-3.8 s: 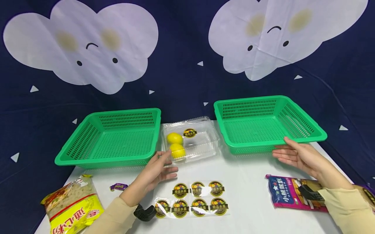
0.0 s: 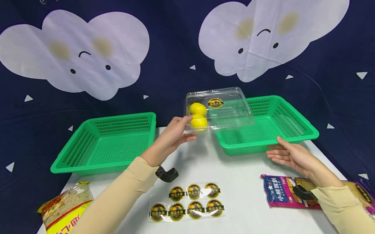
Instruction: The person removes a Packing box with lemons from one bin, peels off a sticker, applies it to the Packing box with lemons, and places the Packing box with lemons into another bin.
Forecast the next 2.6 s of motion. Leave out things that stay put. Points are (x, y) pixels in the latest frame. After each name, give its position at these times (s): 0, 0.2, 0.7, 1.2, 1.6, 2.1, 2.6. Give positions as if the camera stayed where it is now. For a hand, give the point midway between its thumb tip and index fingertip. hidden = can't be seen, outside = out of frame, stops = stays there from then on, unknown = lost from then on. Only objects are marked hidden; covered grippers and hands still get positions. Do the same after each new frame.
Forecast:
clear plastic box with lemons: (217, 110) (227, 108) (243, 106) (254, 111) (256, 119) (257, 122) (257, 123)
left hand: (191, 119) (203, 116) (213, 111) (231, 113) (231, 118) (231, 121) (237, 123)

